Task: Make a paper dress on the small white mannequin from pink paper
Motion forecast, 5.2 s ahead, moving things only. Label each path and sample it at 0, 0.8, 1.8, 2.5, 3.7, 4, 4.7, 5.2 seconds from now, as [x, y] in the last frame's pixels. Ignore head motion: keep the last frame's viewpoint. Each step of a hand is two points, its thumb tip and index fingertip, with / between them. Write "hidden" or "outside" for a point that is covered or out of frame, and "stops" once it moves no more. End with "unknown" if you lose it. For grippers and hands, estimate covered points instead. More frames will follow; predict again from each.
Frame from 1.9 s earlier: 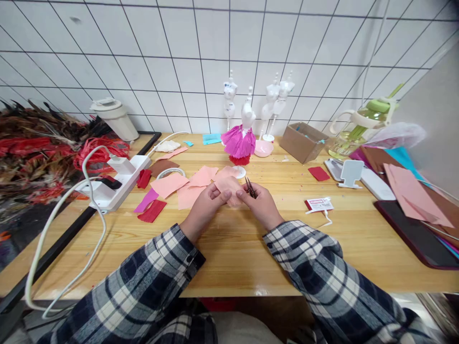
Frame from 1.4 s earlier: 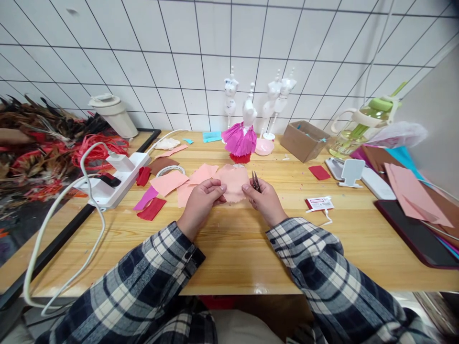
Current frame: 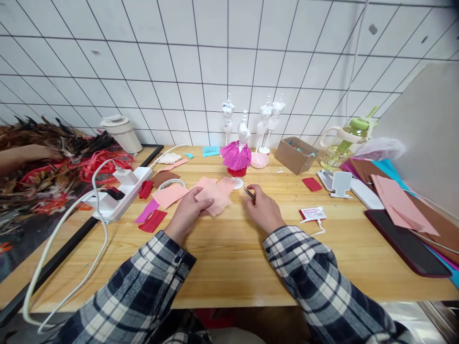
pink crepe paper piece: [214, 198] [229, 212] [228, 210] [228, 213] [230, 216] [229, 216] [226, 206] [227, 202]
left hand: [216, 200]/[211, 190] [223, 205]/[220, 196] [224, 221]/[226, 226] [225, 219]/[225, 221] [226, 218]/[227, 222] [226, 219]/[224, 223] [232, 207]/[233, 206] [227, 202]/[229, 201]

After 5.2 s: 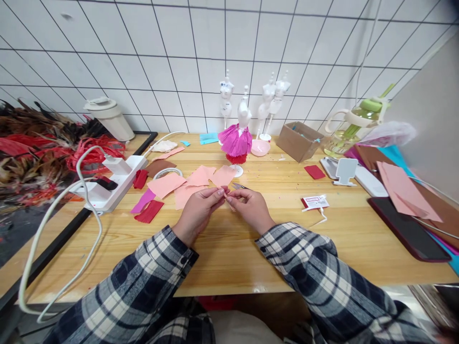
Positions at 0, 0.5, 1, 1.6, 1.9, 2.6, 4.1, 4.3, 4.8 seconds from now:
pink crepe paper piece: [225, 192] [226, 199] [219, 199] [210, 201] [213, 201] [214, 199] [223, 203] [223, 202] [219, 195]
left hand: [225, 191]/[228, 191] [225, 199]/[228, 201] [228, 201]/[230, 192] [223, 196]/[226, 197] [224, 197]/[227, 198] [225, 197]/[225, 198] [230, 202]/[232, 202] [230, 201]/[232, 201] [226, 194]/[226, 193]
right hand: [227, 198]/[226, 200] [227, 201]/[226, 196] [232, 197]/[233, 198] [253, 193]/[251, 191] [271, 199]/[268, 199] [248, 192]/[250, 194] [230, 201]/[232, 204] [230, 200]/[233, 202] [234, 195]/[231, 198]

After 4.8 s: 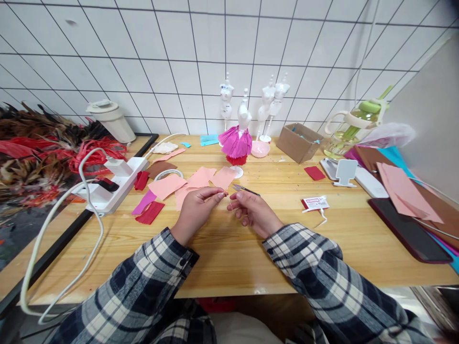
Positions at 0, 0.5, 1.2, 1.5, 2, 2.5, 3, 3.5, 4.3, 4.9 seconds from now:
pink crepe paper piece: [219, 196] [232, 210] [225, 209] [227, 203] [234, 213] [232, 215] [228, 205] [233, 214] [215, 219] [217, 223]
left hand: [226, 195]/[226, 194] [228, 207]/[231, 211] [225, 209]/[221, 213] [226, 201]/[226, 202] [232, 214]/[234, 215] [229, 216]/[228, 219] [227, 204]/[227, 206] [230, 213]/[232, 216] [230, 205]/[230, 209] [231, 210]/[233, 212]
right hand: [234, 196]/[232, 199] [236, 206]/[234, 208] [229, 212]/[227, 212] [228, 210]/[232, 202] [234, 210]/[234, 210] [235, 210]/[236, 213] [233, 206]/[233, 208] [234, 212]/[236, 214] [235, 205]/[233, 200] [229, 209]/[232, 207]

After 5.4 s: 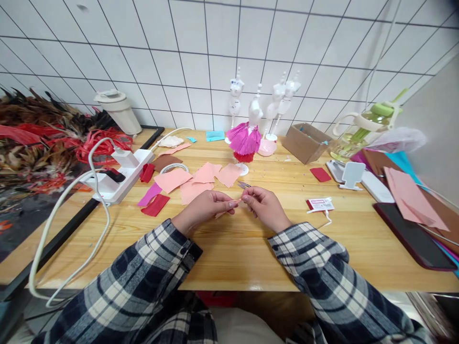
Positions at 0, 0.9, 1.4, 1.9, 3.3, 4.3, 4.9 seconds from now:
pink crepe paper piece: [234, 204] [228, 207] [234, 207] [236, 205] [232, 214] [235, 214] [243, 199]
left hand: [239, 204]/[237, 210] [236, 203]/[236, 209] [241, 203]/[237, 206] [231, 189]/[233, 194] [238, 202]/[234, 200] [240, 210]/[239, 197] [233, 199]/[234, 197]
right hand: [241, 196]/[241, 200] [241, 199]/[240, 199] [240, 199]/[239, 188] [242, 198]/[242, 200] [238, 201]/[236, 200] [240, 200]/[239, 200] [253, 187]/[251, 189]

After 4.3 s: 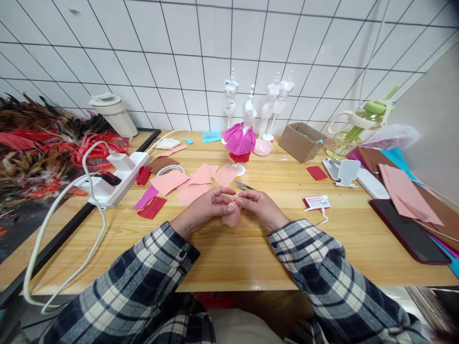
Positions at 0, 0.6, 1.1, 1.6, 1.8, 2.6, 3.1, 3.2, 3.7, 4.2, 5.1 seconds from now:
pink crepe paper piece: [232, 214] [239, 200] [238, 202] [253, 142] [249, 148] [245, 154] [245, 155] [246, 155] [250, 156] [250, 153] [233, 159]
small white mannequin with magenta and red skirt: [242, 138] [242, 138] [240, 138] [244, 146] [242, 149] [246, 149] [246, 151] [246, 151] [250, 148] [251, 146] [239, 150]
left hand: [236, 210]/[235, 197] [230, 199]/[230, 198] [238, 167]/[232, 162] [242, 177]/[245, 177] [236, 178]/[241, 179] [238, 178]/[243, 180] [239, 178]/[243, 180] [239, 178]/[242, 181] [242, 179]/[245, 183] [245, 178]/[246, 183] [234, 177]/[236, 181]
right hand: [236, 200]/[236, 201] [249, 187]/[247, 189] [243, 191]/[242, 194] [269, 129]/[265, 131] [258, 132]/[255, 134] [254, 139]/[261, 136] [256, 138]/[262, 136] [257, 137]/[261, 132] [258, 137]/[263, 125] [264, 138]/[256, 133] [259, 169]/[249, 157]

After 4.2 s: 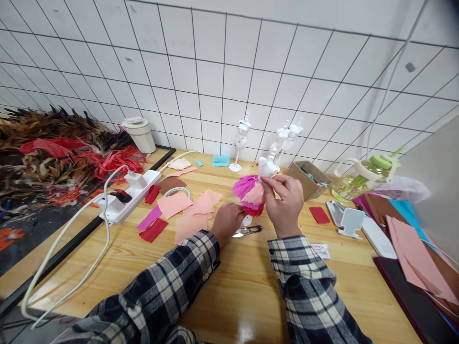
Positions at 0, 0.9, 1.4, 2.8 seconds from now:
pink crepe paper piece: [255, 194] [240, 190] [233, 184] [238, 184]
small white mannequin with magenta and red skirt: [256, 187] [245, 184] [240, 182] [245, 182]
left hand: [248, 212]/[248, 216] [237, 208]/[238, 212] [233, 205]/[233, 210] [215, 214]/[218, 214]
right hand: [269, 185]/[262, 179] [262, 210]/[253, 197] [263, 214]/[256, 210] [248, 232]/[249, 235]

